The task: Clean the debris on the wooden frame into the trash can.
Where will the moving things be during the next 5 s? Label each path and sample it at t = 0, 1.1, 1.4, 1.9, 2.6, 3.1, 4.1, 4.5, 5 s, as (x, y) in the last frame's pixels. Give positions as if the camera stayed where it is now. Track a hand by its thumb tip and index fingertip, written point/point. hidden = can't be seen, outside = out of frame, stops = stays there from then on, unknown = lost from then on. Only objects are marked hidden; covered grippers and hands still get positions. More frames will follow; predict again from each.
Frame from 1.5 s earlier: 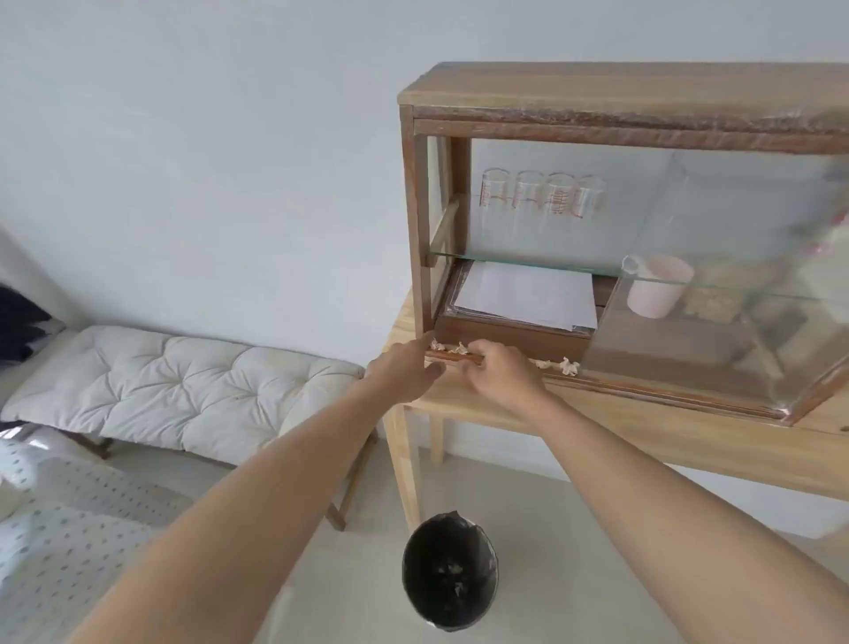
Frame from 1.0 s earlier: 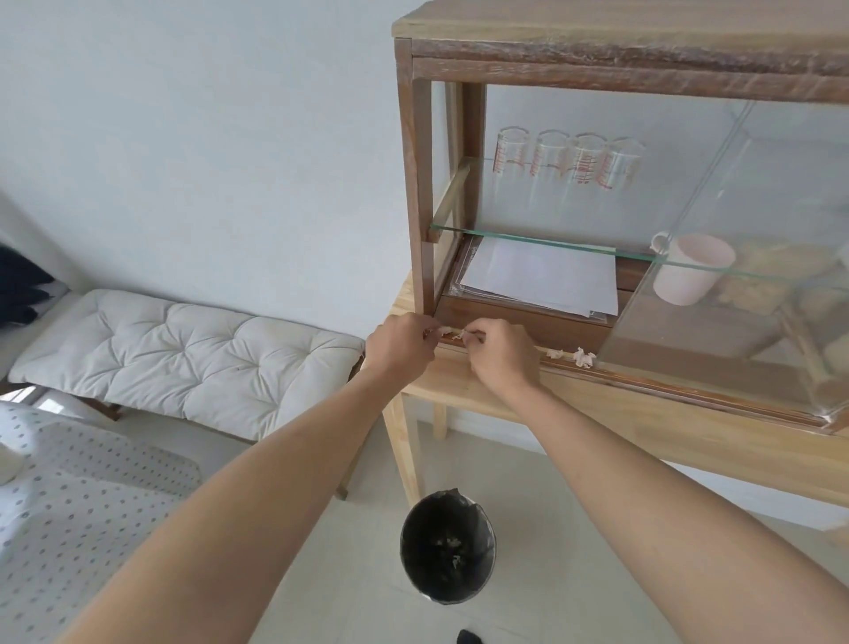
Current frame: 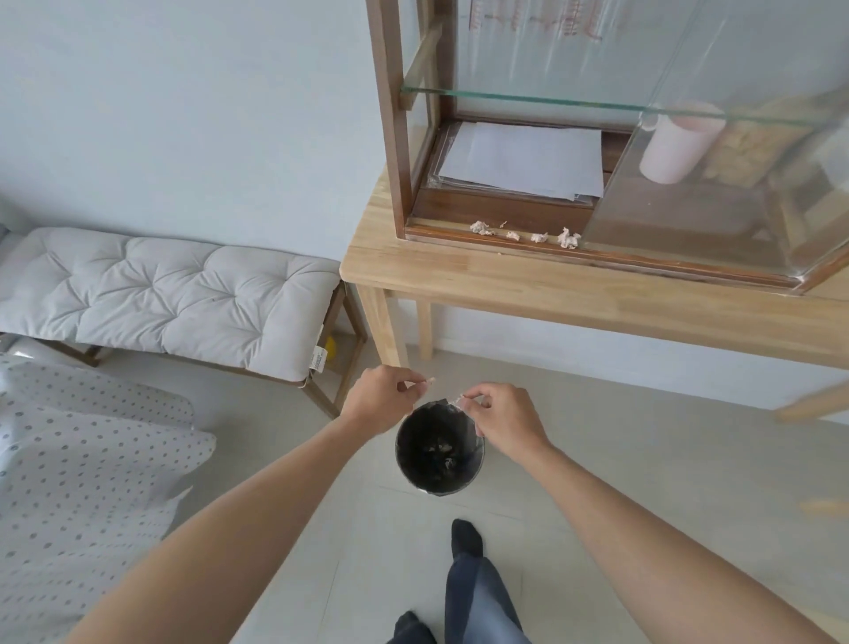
pale debris scrap: (480, 228) (480, 228) (480, 228) (485, 229) (433, 300) (436, 377) hidden hidden hidden
pale debris scrap: (511, 235) (511, 235) (511, 235) (509, 234) (498, 294) (471, 387) hidden hidden hidden
left hand: (424, 379)/(425, 379) (427, 288)/(424, 277) (458, 245)/(454, 230) (485, 224)/(483, 220) (439, 297)/(435, 297) (433, 371)/(429, 368) (443, 328)/(437, 321) (495, 245)/(488, 234) (511, 223)/(506, 224)
right hand: (461, 398)/(460, 406) (499, 307)/(497, 299) (507, 252)/(506, 244) (518, 238)/(510, 239) (506, 299)/(501, 302) (475, 387)/(472, 394) (506, 336)/(499, 339) (543, 255)/(537, 258) (542, 234)/(543, 227)

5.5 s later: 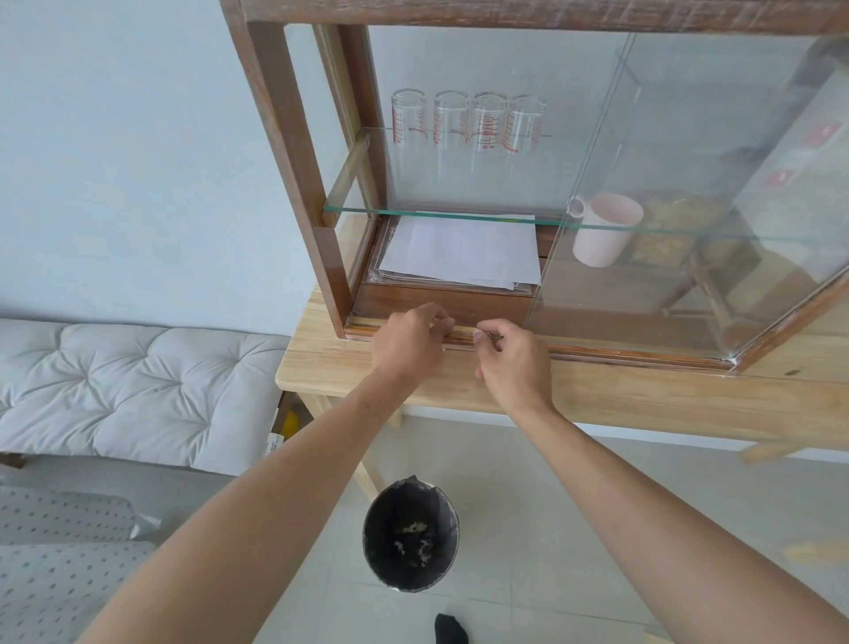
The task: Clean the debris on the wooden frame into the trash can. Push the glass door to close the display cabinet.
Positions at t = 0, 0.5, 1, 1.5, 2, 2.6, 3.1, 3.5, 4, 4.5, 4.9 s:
large white debris clump: (511, 330) (511, 330) (511, 330) (511, 330) (511, 330) (511, 330) (511, 330) (511, 330) (507, 336) (503, 330) (437, 435)
pale debris scrap: (476, 332) (474, 336) (472, 345) (471, 341) (469, 341) (443, 447) (399, 531) hidden hidden hidden hidden
small debris crumbs: (443, 330) (440, 329) (441, 329) hidden hidden hidden (377, 537) hidden hidden hidden hidden
left hand: (447, 314)/(446, 320) (436, 314)/(429, 321) (437, 322)/(436, 302) (443, 320)/(447, 327) (438, 325)/(438, 332) (389, 435)/(389, 446) (358, 483)/(370, 480) (364, 434)/(371, 424) (385, 398)/(371, 349) (380, 415)/(368, 350) (379, 418)/(369, 349)
right hand: (481, 329)/(475, 329) (478, 333)/(474, 338) (477, 348)/(469, 348) (476, 341)/(470, 343) (475, 342)/(467, 343) (447, 447)/(445, 454) (422, 490)/(422, 481) (446, 437)/(442, 433) (497, 345)/(498, 326) (510, 332)/(509, 338) (439, 435)/(438, 444)

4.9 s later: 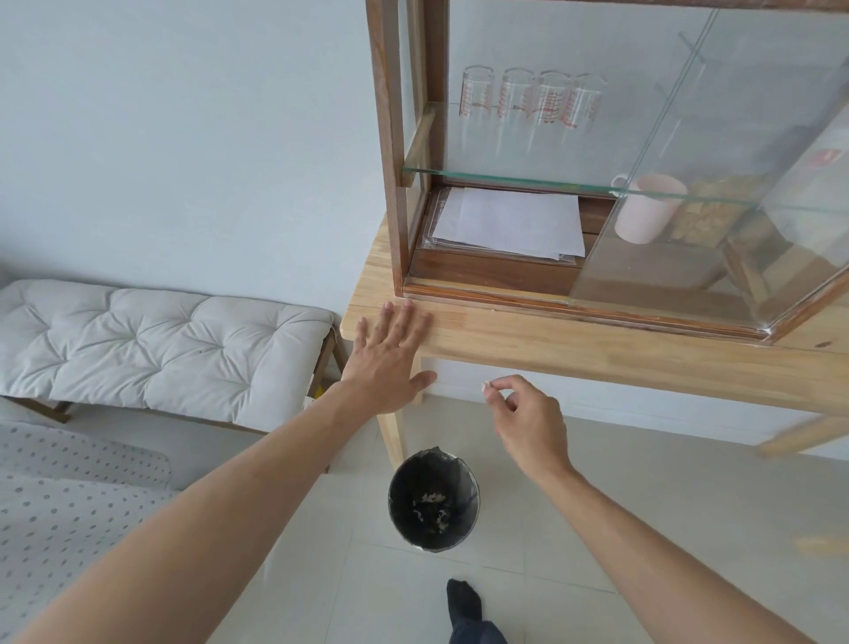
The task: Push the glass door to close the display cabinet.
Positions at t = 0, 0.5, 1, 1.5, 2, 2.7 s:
sliding glass door: (736, 179) (736, 179) (736, 179) (749, 197) (715, 194) (562, 181)
large white debris clump: (487, 386) (410, 491) hidden hidden hidden hidden
left hand: (433, 369)/(426, 307) (428, 370)/(424, 310) (427, 370)/(424, 311) (421, 282)/(378, 227) (447, 285)/(380, 207) (441, 291)/(381, 207)
right hand: (489, 385)/(487, 394) (456, 447)/(459, 439) (536, 385)/(525, 392) (662, 256)/(676, 205) (635, 253)/(665, 162) (491, 237)/(484, 147)

